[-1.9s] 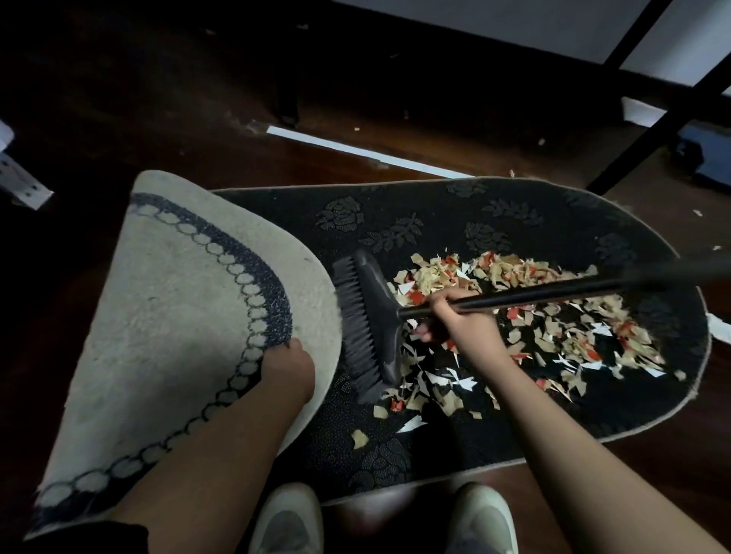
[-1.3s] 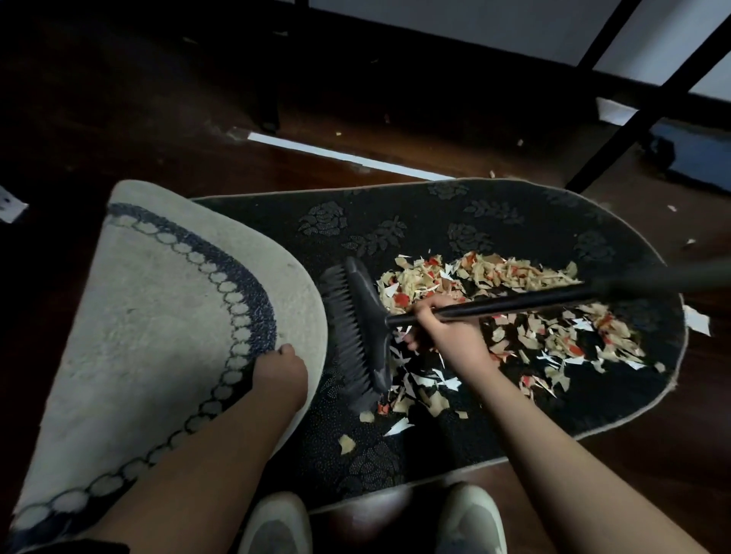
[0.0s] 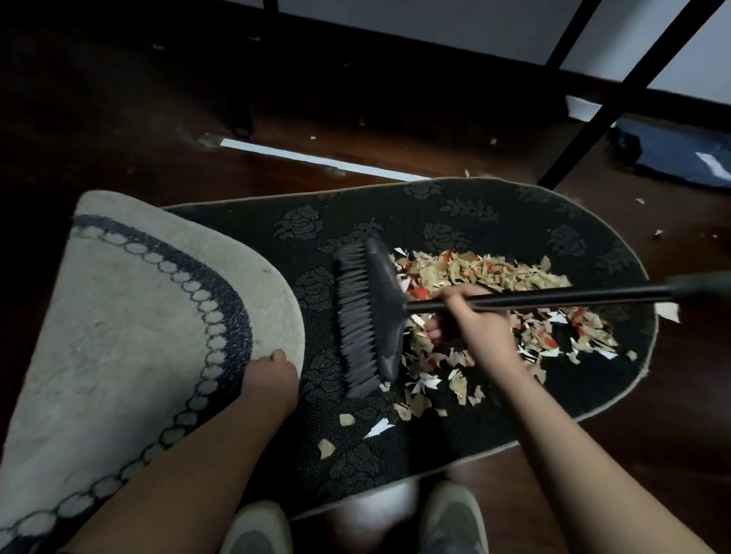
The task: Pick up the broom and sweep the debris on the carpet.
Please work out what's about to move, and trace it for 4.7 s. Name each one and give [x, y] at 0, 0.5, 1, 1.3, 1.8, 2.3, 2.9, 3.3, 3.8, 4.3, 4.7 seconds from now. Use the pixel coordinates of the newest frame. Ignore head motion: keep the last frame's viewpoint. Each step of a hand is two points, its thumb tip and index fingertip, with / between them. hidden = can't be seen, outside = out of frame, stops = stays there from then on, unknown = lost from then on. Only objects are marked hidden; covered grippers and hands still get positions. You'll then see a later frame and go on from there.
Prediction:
black broom: [484, 302] [525, 312] [518, 311] [472, 292] [487, 286] [477, 296] [448, 304] [494, 293] [506, 308] [484, 319] [443, 317]
pile of paper scraps: [497, 314] [512, 304] [504, 303] [507, 311] [505, 308] [503, 311] [500, 312] [503, 309] [503, 301] [501, 305] [499, 313]
right hand: [441, 295]/[433, 299] [500, 297]/[484, 300] [477, 306]/[471, 307] [423, 291]/[417, 299] [444, 287]/[439, 303] [429, 295]/[424, 306] [390, 305]/[387, 316] [443, 285]/[435, 292] [459, 296]/[454, 307] [435, 313]/[431, 322] [387, 317]/[381, 326]

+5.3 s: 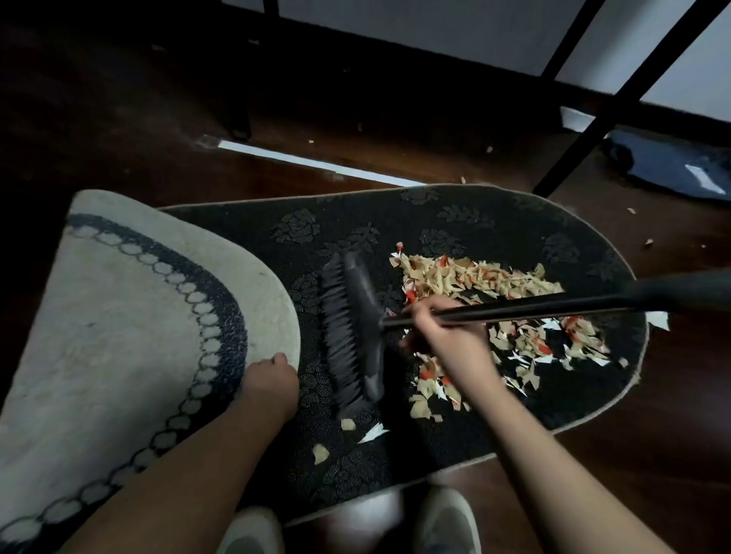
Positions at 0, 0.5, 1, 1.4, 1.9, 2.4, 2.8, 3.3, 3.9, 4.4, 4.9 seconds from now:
black broom: [463, 315] [521, 322] [505, 322] [397, 250] [461, 275] [474, 298] [443, 278] [455, 283] [477, 363] [482, 390] [456, 418]
pile of paper scraps: [497, 318] [501, 307] [496, 308] [481, 312] [485, 311] [494, 315] [485, 315] [485, 315] [485, 315] [483, 323] [486, 325]
left hand: [291, 384]/[285, 364] [288, 383]/[285, 364] [283, 383]/[279, 364] [277, 385]/[271, 366] [277, 384]/[271, 364] [276, 388]/[272, 366] [278, 387]/[272, 368] [283, 388]/[277, 366] [279, 395]/[276, 379] [265, 404]/[265, 392] [268, 404]/[267, 387]
right hand: [410, 308]/[404, 315] [472, 304]/[464, 318] [458, 309]/[453, 322] [343, 253]/[343, 268] [415, 267]/[406, 282] [434, 292]/[427, 306] [392, 273]/[387, 286] [406, 277]/[401, 284] [427, 352]/[417, 360] [430, 379]/[424, 388] [401, 406]/[392, 411]

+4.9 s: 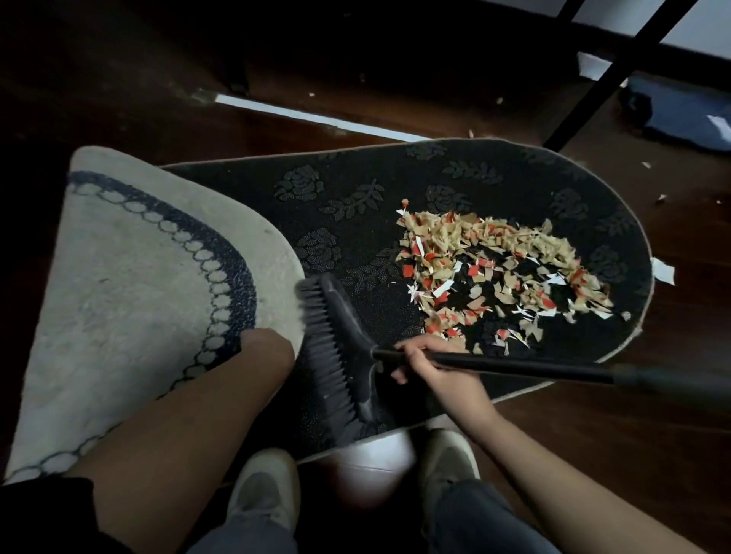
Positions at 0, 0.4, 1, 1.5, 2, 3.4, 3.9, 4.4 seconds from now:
black broom: [459, 361] [504, 329] [508, 325] [510, 328] [527, 310] [530, 270] [543, 304] [573, 293]
pile of paper scraps: [491, 272] [492, 271] [490, 271] [493, 272] [493, 271] [513, 253] [503, 261] [501, 258]
left hand: [278, 353]/[277, 339] [279, 352]/[278, 341] [272, 356]/[272, 340] [273, 355]/[272, 341] [274, 354]/[272, 341] [343, 336]/[336, 328] [319, 328]/[314, 320] [318, 324]/[314, 311]
right hand: [407, 351]/[397, 356] [456, 315]/[442, 320] [464, 308]/[450, 311] [467, 304]/[454, 309] [480, 301]/[471, 303] [474, 279]/[470, 292] [492, 324]/[488, 331] [520, 307]/[517, 315]

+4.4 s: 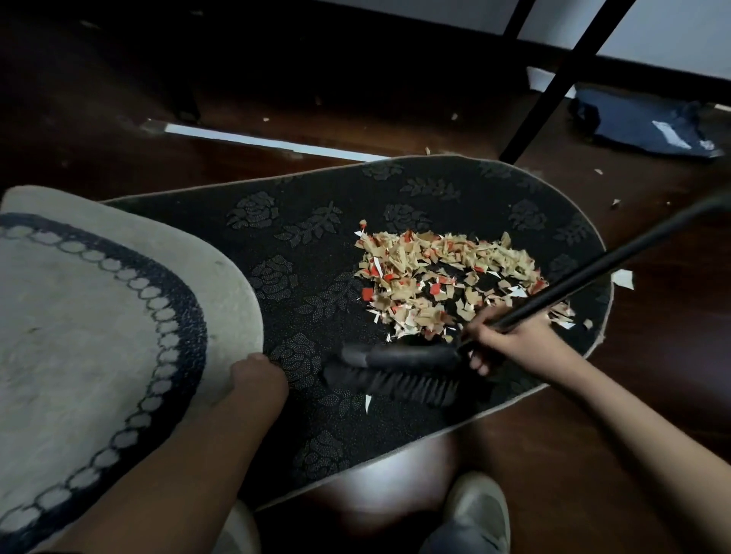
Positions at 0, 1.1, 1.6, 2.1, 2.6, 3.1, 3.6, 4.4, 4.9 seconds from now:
black broom: [520, 313] hidden [526, 302] [523, 327] [531, 315] [533, 305] [523, 304] [537, 303] [522, 295]

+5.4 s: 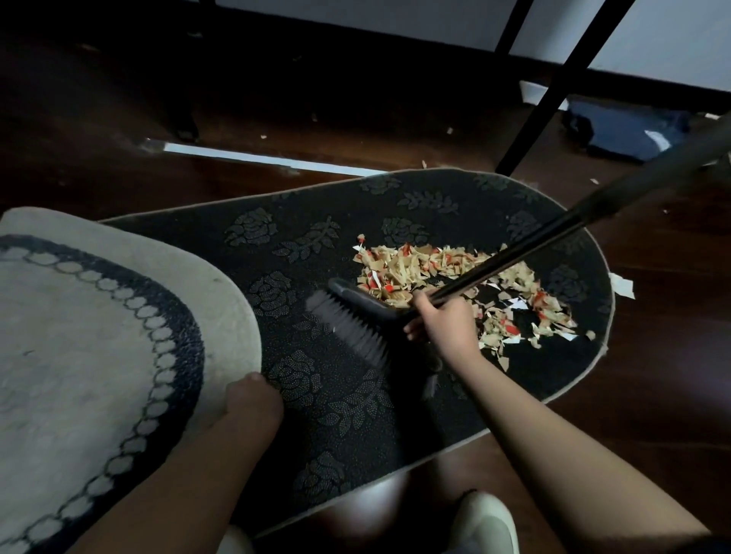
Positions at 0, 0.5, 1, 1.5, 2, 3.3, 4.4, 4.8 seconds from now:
black broom: [459, 286] [530, 307] [606, 292] outside [655, 256] [639, 266] [614, 256] [654, 251]
pile of paper scraps: [445, 286] [457, 281] [453, 289] [459, 286] [445, 290] [433, 292] [427, 296] [426, 298]
left hand: [268, 382]/[265, 371] [273, 391]/[270, 381] [308, 345]/[308, 324] [392, 331]/[382, 318] [358, 343]/[352, 336] [354, 358]/[350, 342] [359, 353]/[353, 333] [353, 356]/[341, 336]
right hand: [415, 293]/[409, 313] [488, 299]/[473, 316] [543, 277]/[517, 301] [658, 251]/[629, 269] [599, 255]/[589, 279] [579, 263]/[561, 264] [554, 255]/[543, 262] [600, 246]/[584, 247]

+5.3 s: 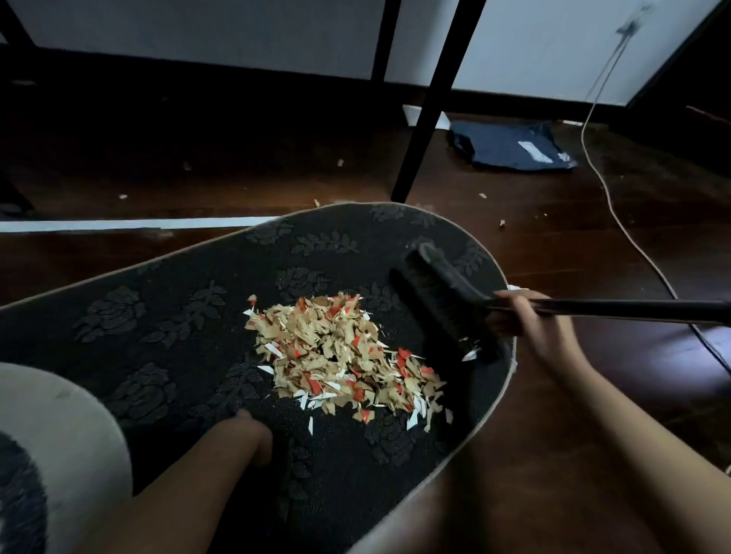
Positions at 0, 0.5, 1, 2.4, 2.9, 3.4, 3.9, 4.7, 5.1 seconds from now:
black broom: [554, 307] [556, 320] [576, 334] [516, 325] [494, 339] [534, 379] [503, 335] [555, 392] [482, 358]
pile of paper scraps: [333, 354] [333, 354] [333, 354] [333, 355] [332, 355] [330, 354] [318, 356] stops
left hand: [257, 452]/[242, 428] [274, 440]/[269, 422] [274, 453]/[267, 430] [278, 454]/[263, 432] [269, 457]/[262, 438] [275, 456]/[263, 445] [255, 460]/[246, 451] [252, 472]/[243, 462] [248, 471]/[244, 460]
right hand: [515, 300]/[493, 300] [509, 315]/[492, 318] [535, 326]/[516, 335] [460, 316]/[446, 328] [441, 328]/[428, 339] [490, 363]/[471, 375] [448, 317]/[431, 317] [502, 377]/[495, 400] [428, 352]/[413, 369]

